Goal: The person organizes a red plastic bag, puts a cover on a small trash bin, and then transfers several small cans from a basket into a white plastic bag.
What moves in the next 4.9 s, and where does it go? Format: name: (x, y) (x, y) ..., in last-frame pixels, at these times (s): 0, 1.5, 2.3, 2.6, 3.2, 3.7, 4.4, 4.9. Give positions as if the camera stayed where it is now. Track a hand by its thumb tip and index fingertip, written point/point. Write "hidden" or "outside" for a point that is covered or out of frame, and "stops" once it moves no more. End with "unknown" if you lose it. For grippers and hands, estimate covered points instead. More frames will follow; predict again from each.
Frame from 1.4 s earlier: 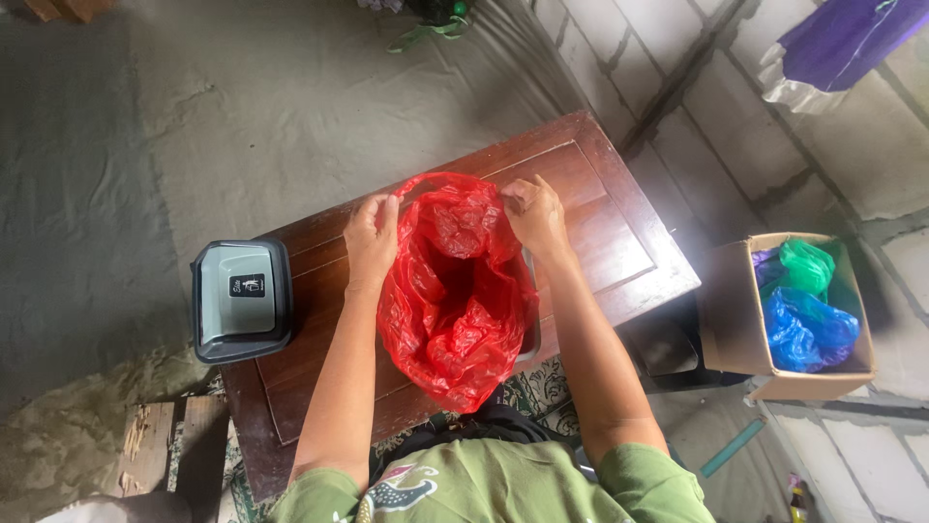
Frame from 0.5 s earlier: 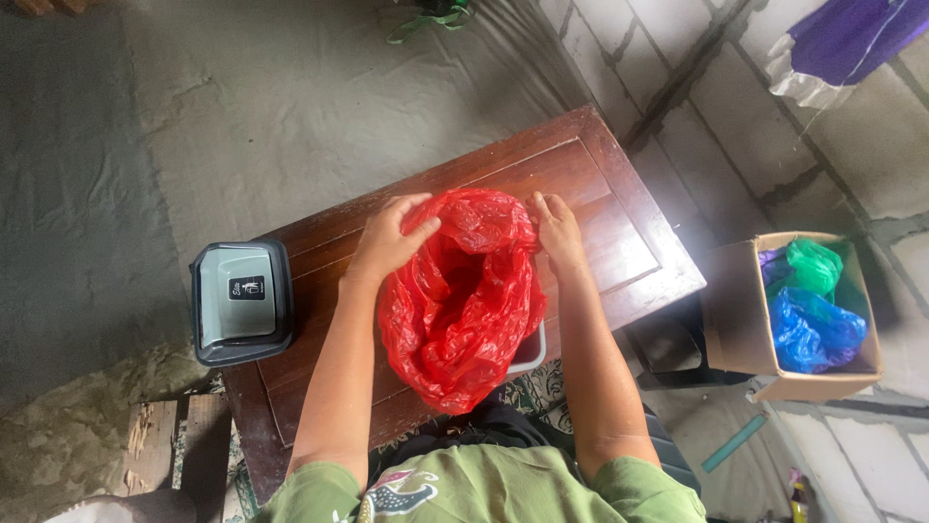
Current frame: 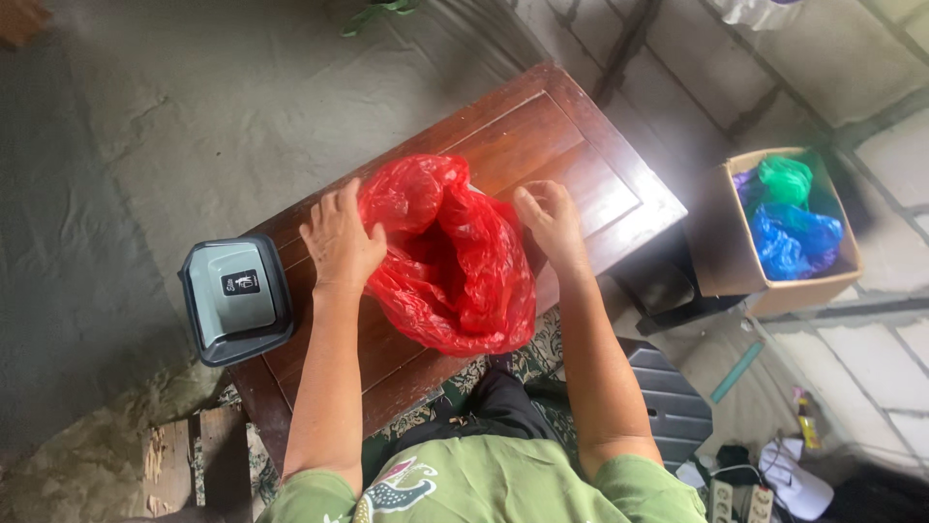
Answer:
red plastic bag: (447, 257) (455, 222) (437, 237) (446, 241) (448, 248) (435, 273) (438, 279) (439, 270)
left hand: (379, 228)/(353, 181) (457, 217)/(442, 169) (441, 220)/(421, 180) (462, 242)/(422, 191) (445, 230)/(425, 210) (471, 257)/(469, 222) (454, 274)/(457, 234) (430, 218)/(430, 215)
right hand: (520, 192)/(525, 191) (511, 233)/(533, 208) (508, 218)/(534, 202) (550, 229)/(548, 233) (576, 208)/(569, 203) (500, 190)/(496, 195) (475, 191)/(484, 192) (519, 174)/(504, 188)

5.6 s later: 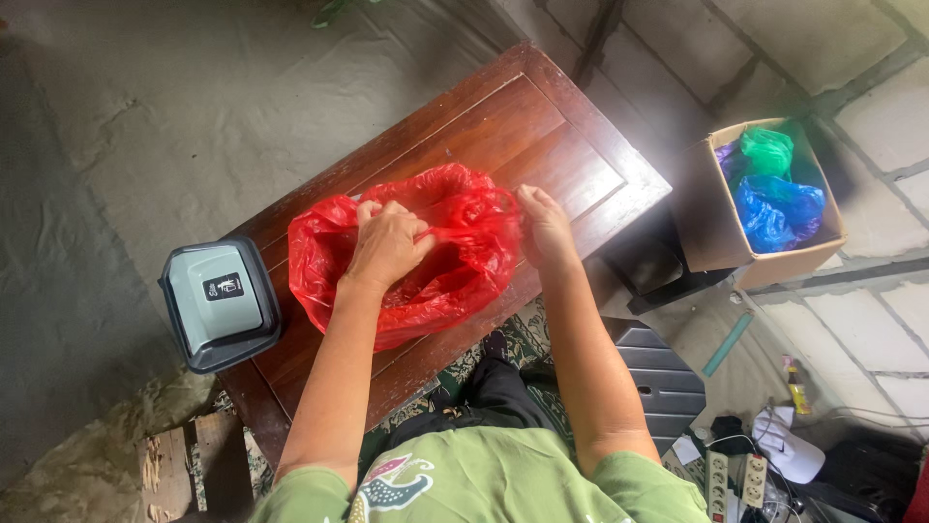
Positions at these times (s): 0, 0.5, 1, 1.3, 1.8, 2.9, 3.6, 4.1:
red plastic bag: (421, 261) (420, 263) (412, 255) (407, 250) (411, 239) (419, 253) (405, 271) (408, 257)
left hand: (429, 239)/(417, 249) (432, 257)/(436, 251) (420, 212)/(414, 198) (397, 227)/(397, 188) (379, 238)/(350, 210) (352, 229)/(344, 230) (339, 220)/(331, 218) (322, 210)/(315, 211)
right hand: (523, 187)/(517, 191) (500, 199)/(495, 204) (500, 190)/(502, 173) (462, 226)/(468, 202) (444, 259)/(461, 228) (486, 182)/(481, 173) (469, 239)/(456, 216) (474, 210)/(474, 205)

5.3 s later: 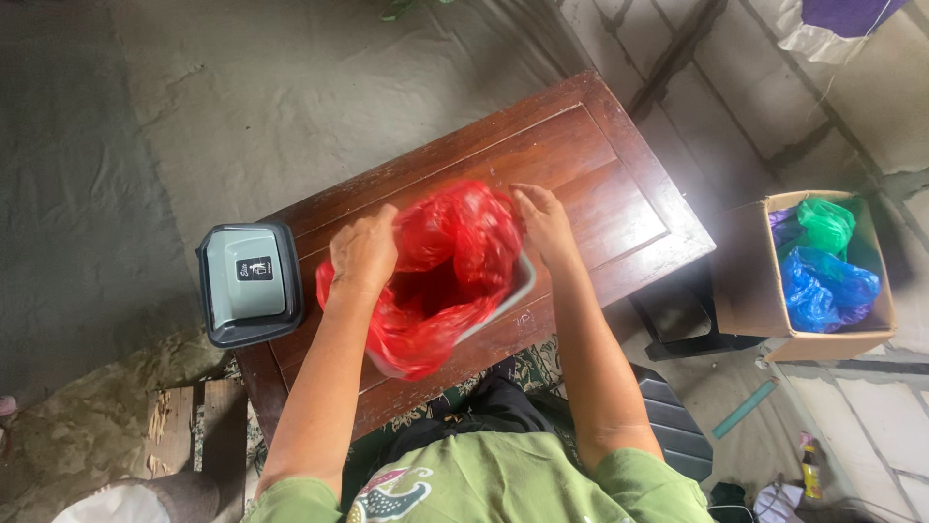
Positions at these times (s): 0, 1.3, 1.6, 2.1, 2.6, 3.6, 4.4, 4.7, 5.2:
red plastic bag: (436, 276) (444, 276) (442, 269) (452, 258) (453, 253) (500, 228) (472, 233) stops
small gray trash bin: (457, 288) hidden hidden (451, 288) (451, 288) (492, 251) hidden hidden hidden
left hand: (381, 230)/(390, 217) (426, 214)/(373, 182) (437, 230)/(395, 171) (433, 243)/(403, 187) (434, 270)/(420, 212) (457, 263)/(414, 225) (401, 275)/(372, 252) (332, 314)/(304, 296) (228, 377)/(211, 362)
right hand: (519, 197)/(516, 191) (524, 192)/(529, 196) (503, 214)/(533, 210) (548, 221)/(550, 215) (490, 246)/(512, 215) (553, 228)/(585, 195) (489, 236)/(504, 203) (410, 260)/(414, 221) (300, 326)/(286, 290)

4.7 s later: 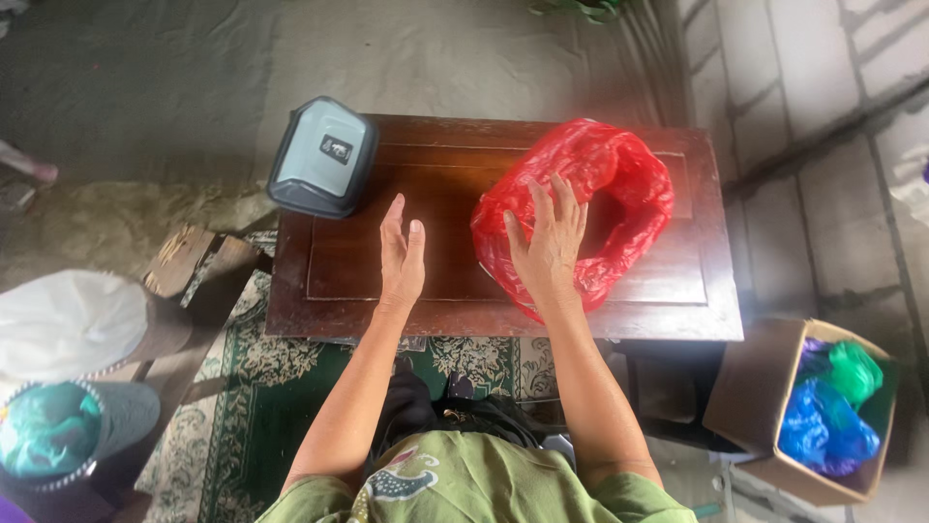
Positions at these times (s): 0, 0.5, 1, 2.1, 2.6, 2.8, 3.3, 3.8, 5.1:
gray swing lid with black rim: (322, 158) (322, 158) (322, 158) (340, 184) (341, 192) (348, 179) (404, 130) (554, 191) (568, 229)
left hand: (417, 223)/(399, 198) (305, 228)/(293, 210) (256, 186)/(248, 178) (304, 187)/(283, 188) (312, 202)/(284, 207) (315, 191)/(287, 192) (348, 152)/(335, 143) (482, 201)/(479, 185) (505, 209)/(513, 191)
right hand: (508, 215)/(532, 182) (389, 218)/(397, 180) (340, 205)/(353, 171) (329, 194)/(372, 193) (337, 196)/(374, 197) (344, 188)/(380, 185) (384, 160)/(435, 149) (540, 236)/(596, 246) (633, 212)/(671, 199)

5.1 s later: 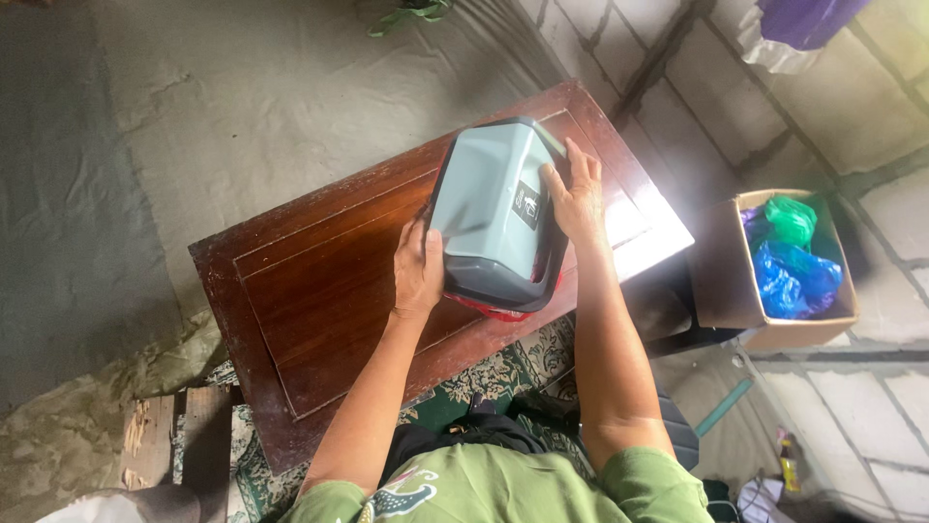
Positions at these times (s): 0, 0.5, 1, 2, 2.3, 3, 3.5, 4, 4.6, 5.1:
red plastic bag: (496, 311) (496, 311) (496, 311) (516, 327) (511, 326) (508, 327) (509, 342) (470, 386) outside outside
gray swing lid with black rim: (498, 212) (507, 210) (516, 208) (509, 227) (508, 227) (513, 225) (509, 231) (442, 263) (249, 380) outside
left hand: (434, 230)/(431, 208) (448, 231)/(432, 199) (459, 226)/(437, 199) (442, 227)/(439, 201) (443, 226)/(438, 199) (448, 220)/(444, 198) (479, 255)/(444, 215) (417, 300)/(370, 273) (234, 449)/(164, 441) outside
right hand: (546, 170)/(571, 141) (567, 157)/(572, 132) (575, 187)/(589, 165) (571, 218)/(583, 193) (571, 220)/(583, 202) (581, 224)/(585, 204) (567, 247)/(584, 226) (503, 264)/(514, 234) (322, 344)/(324, 300) (176, 477)/(174, 419)

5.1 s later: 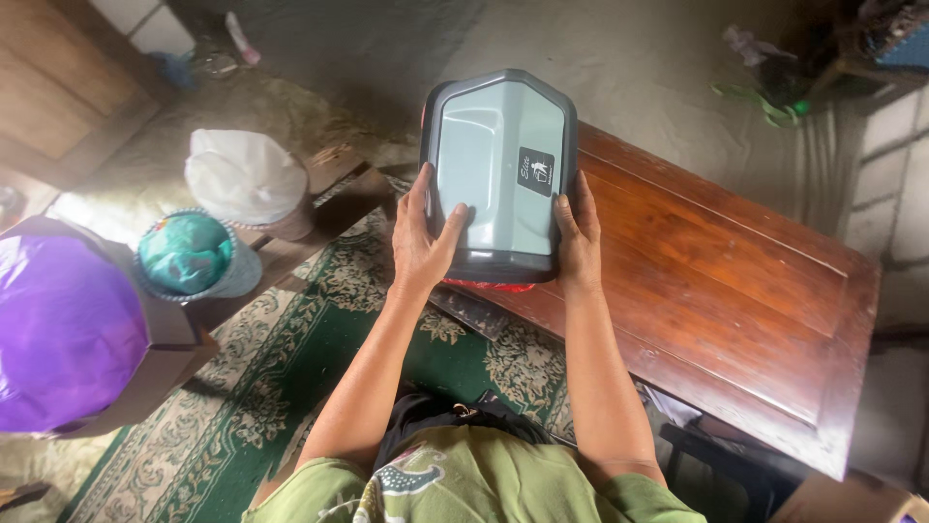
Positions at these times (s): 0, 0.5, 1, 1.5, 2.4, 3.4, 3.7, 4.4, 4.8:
red plastic bag: (496, 286) (415, 278) (394, 251) (406, 194) (413, 169) (412, 184) (411, 184) (362, 109) (360, 101)
gray swing lid with black rim: (498, 176) (398, 178) (363, 161) (367, 122) (385, 115) (382, 144) (382, 145) (383, 155) (380, 146)
left hand: (463, 210)/(424, 166) (366, 212)/(325, 178) (337, 197)/(295, 172) (347, 150)/(301, 135) (369, 131)/(338, 122) (366, 151)/(343, 153) (365, 151)/(343, 153) (370, 164)/(347, 165) (372, 154)/(344, 152)
right hand: (560, 199)/(578, 172) (455, 186)/(471, 161) (419, 160)/(436, 137) (414, 111)/(427, 93) (433, 106)/(436, 100) (422, 134)/(422, 128) (422, 135)/(421, 130) (424, 145)/(421, 138) (421, 138)/(422, 134)

